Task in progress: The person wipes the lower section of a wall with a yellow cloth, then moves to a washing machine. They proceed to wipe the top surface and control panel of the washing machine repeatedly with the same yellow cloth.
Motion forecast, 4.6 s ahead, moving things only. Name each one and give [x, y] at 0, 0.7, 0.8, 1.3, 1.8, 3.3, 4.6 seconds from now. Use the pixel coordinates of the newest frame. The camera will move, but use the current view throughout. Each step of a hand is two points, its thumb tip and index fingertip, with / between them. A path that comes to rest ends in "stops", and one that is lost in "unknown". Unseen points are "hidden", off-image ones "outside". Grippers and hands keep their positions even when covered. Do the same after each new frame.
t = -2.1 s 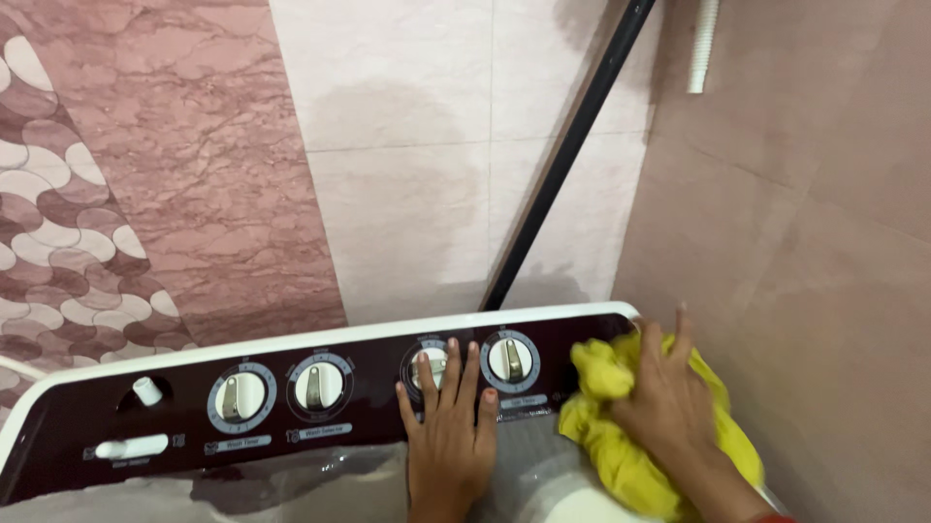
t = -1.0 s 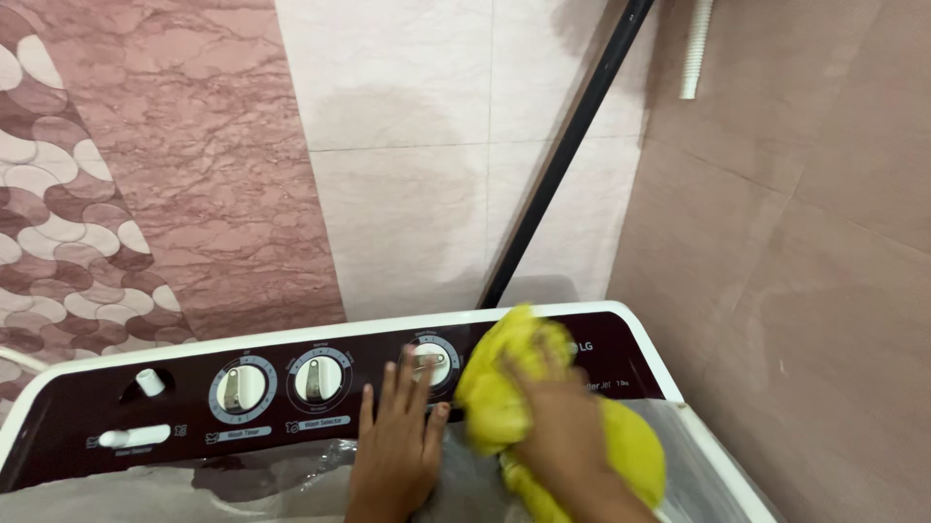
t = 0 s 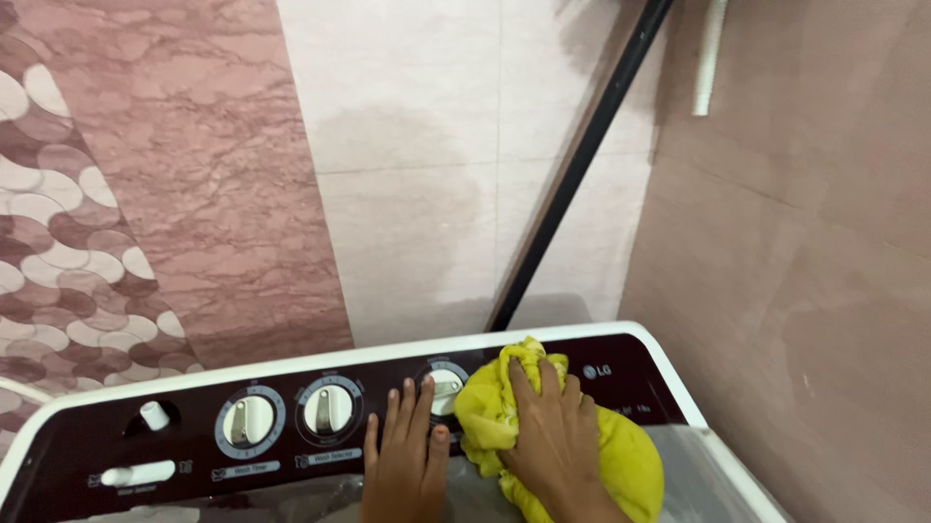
yellow cloth: [554, 431] [560, 447] [567, 460] [565, 465] [563, 482] [638, 403] [606, 421]
left hand: [440, 419]/[424, 377] [444, 418]/[431, 373] [446, 417]/[432, 374] [441, 423]/[427, 380] [438, 431]/[426, 388] [425, 425]/[392, 386] [394, 426]/[359, 381]
right hand: [505, 446]/[513, 353] [510, 453]/[515, 376] [516, 463]/[519, 389] [510, 471]/[519, 399] [517, 520]/[506, 432] [611, 415]/[617, 352] [563, 411]/[584, 346]

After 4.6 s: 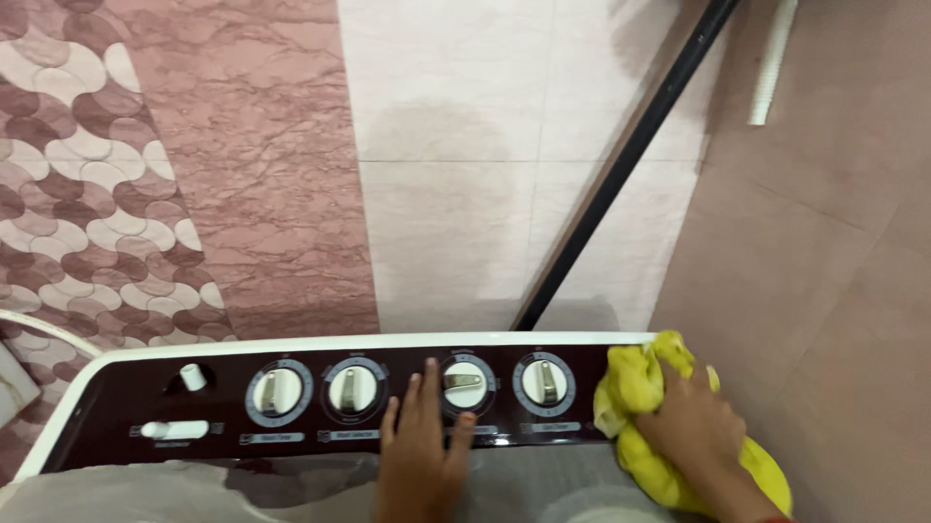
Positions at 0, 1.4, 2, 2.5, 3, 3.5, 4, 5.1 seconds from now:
yellow cloth: [681, 424] [493, 471] [526, 442] [543, 460] [552, 382] [624, 413] [697, 405] [495, 474]
left hand: [465, 411]/[429, 364] [387, 459]/[386, 386] [377, 432]/[377, 380] [376, 420]/[375, 375] [367, 421]/[367, 373] [343, 417]/[340, 371] [337, 417]/[335, 369] [348, 417]/[337, 360]
right hand: [633, 410]/[657, 346] [443, 499]/[432, 431] [488, 451]/[507, 365] [500, 489]/[526, 423] [525, 391]/[549, 320] [598, 411]/[633, 385] [670, 410]/[706, 377] [467, 460]/[490, 387]

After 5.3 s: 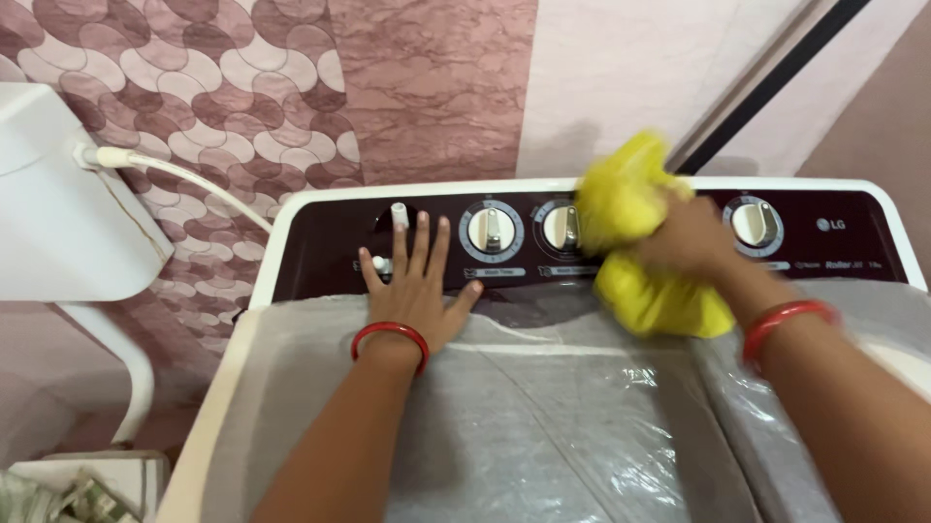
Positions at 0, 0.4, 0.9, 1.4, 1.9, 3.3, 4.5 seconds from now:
yellow cloth: [649, 240] [651, 319] [567, 252] [572, 272] [582, 290] [587, 294] [652, 246]
left hand: [484, 280]/[443, 210] [480, 282]/[447, 216] [474, 292]/[448, 218] [470, 290]/[444, 218] [470, 291]/[445, 218] [472, 288]/[447, 213] [462, 285]/[435, 214]
right hand: [616, 256]/[651, 180] [621, 337]/[625, 268] [531, 282]/[541, 229] [527, 296]/[555, 255] [549, 318]/[569, 262] [538, 306]/[567, 244] [609, 258]/[641, 185]

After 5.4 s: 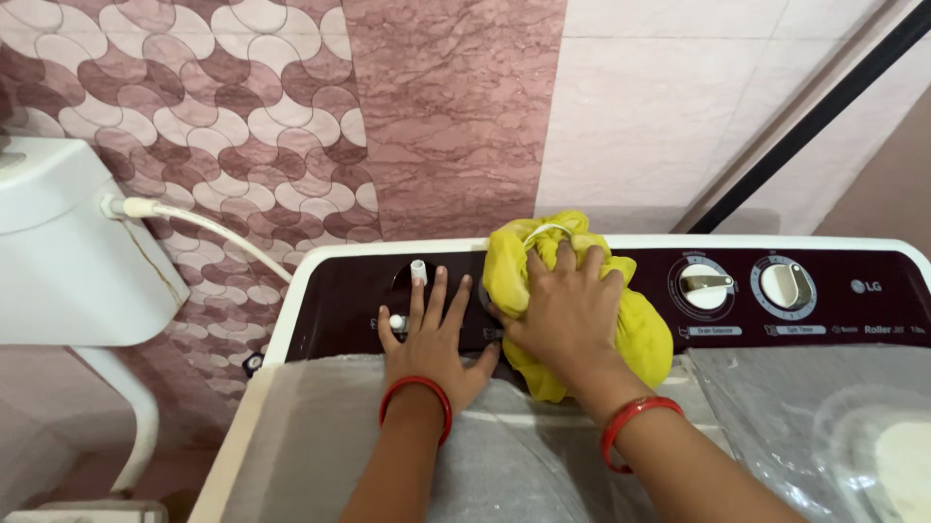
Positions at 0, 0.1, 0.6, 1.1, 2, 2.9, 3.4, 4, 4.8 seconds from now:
yellow cloth: [573, 305] [578, 312] [686, 337] [659, 354] [495, 328] [467, 313] [566, 297] [565, 355] [498, 340]
left hand: [494, 352]/[465, 276] [496, 353]/[467, 277] [495, 353]/[467, 279] [485, 351]/[454, 278] [426, 330]/[380, 265] [383, 306]/[342, 262] [379, 291]/[339, 248] [386, 300]/[352, 254] [363, 295]/[344, 250]
right hand: [500, 314]/[536, 253] [525, 339]/[537, 270] [624, 339]/[657, 268] [592, 381]/[614, 308] [461, 325]/[493, 254] [404, 332]/[381, 290] [504, 273]/[529, 221] [498, 374]/[517, 303] [464, 374]/[446, 308]

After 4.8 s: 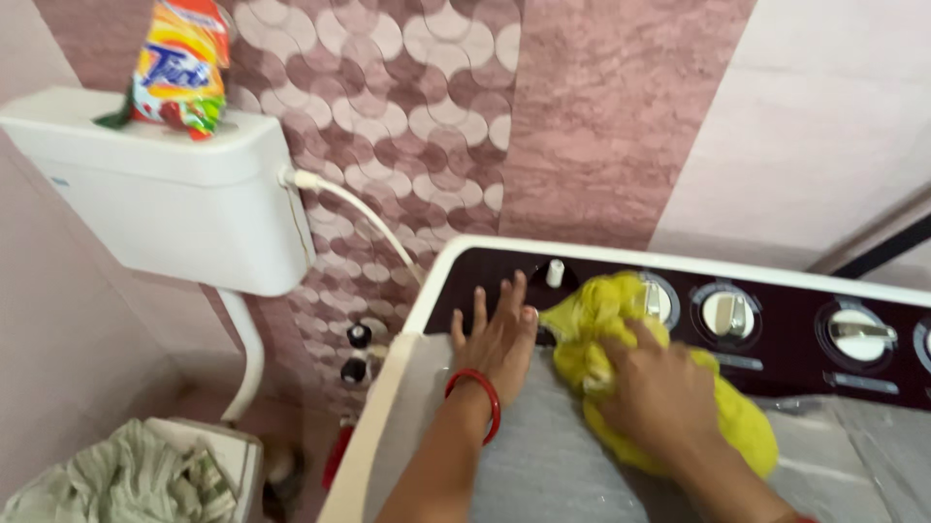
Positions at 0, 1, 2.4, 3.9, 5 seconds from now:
yellow cloth: [649, 375] [536, 314] [517, 311] [650, 409] [810, 437]
left hand: [534, 310]/[517, 269] [397, 298]/[387, 268] [407, 301]/[402, 271] [662, 375]/[647, 352] [835, 398]/[789, 371]
right hand: [611, 398]/[600, 335] [488, 328]/[499, 264] [472, 328]/[470, 263] [657, 386]/[685, 365] [820, 434]/[849, 388]

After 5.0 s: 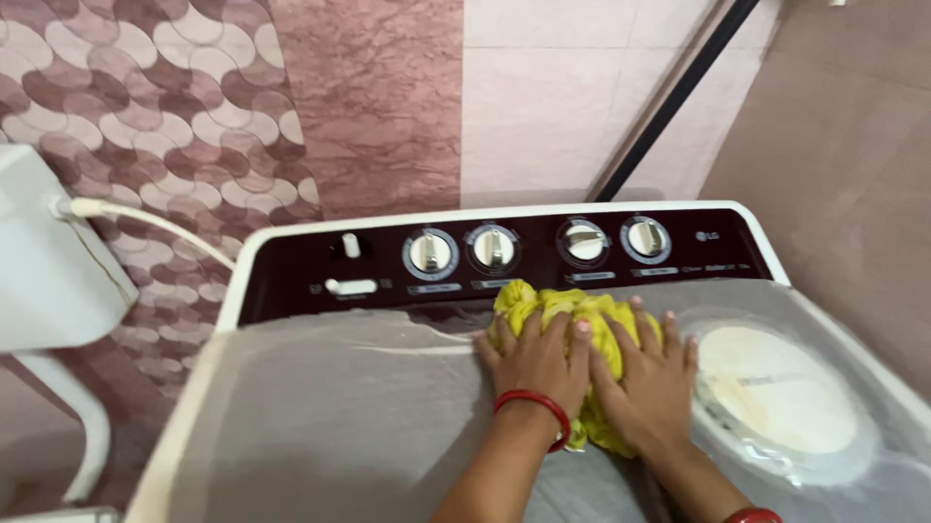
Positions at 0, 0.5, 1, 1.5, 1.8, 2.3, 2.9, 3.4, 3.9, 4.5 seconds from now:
yellow cloth: [580, 359] [346, 385] [571, 369] [694, 369] [593, 387] [325, 411] [650, 342] [740, 369] [324, 408] [588, 353]
left hand: [584, 323]/[562, 307] [322, 370]/[313, 350] [596, 361]/[571, 334] [714, 362]/[691, 342] [577, 374]/[566, 353] [308, 415]/[294, 387] [677, 333]/[653, 307] [761, 377]/[740, 341] [306, 427]/[281, 394] [617, 357]/[592, 321]
right hand: [589, 354]/[609, 312] [330, 399]/[354, 345] [593, 394]/[599, 331] [718, 386]/[733, 342] [582, 395]/[605, 350] [316, 433]/[320, 388] [690, 341]/[673, 308] [757, 392]/[759, 349] [309, 446]/[310, 382] [632, 366]/[619, 327]

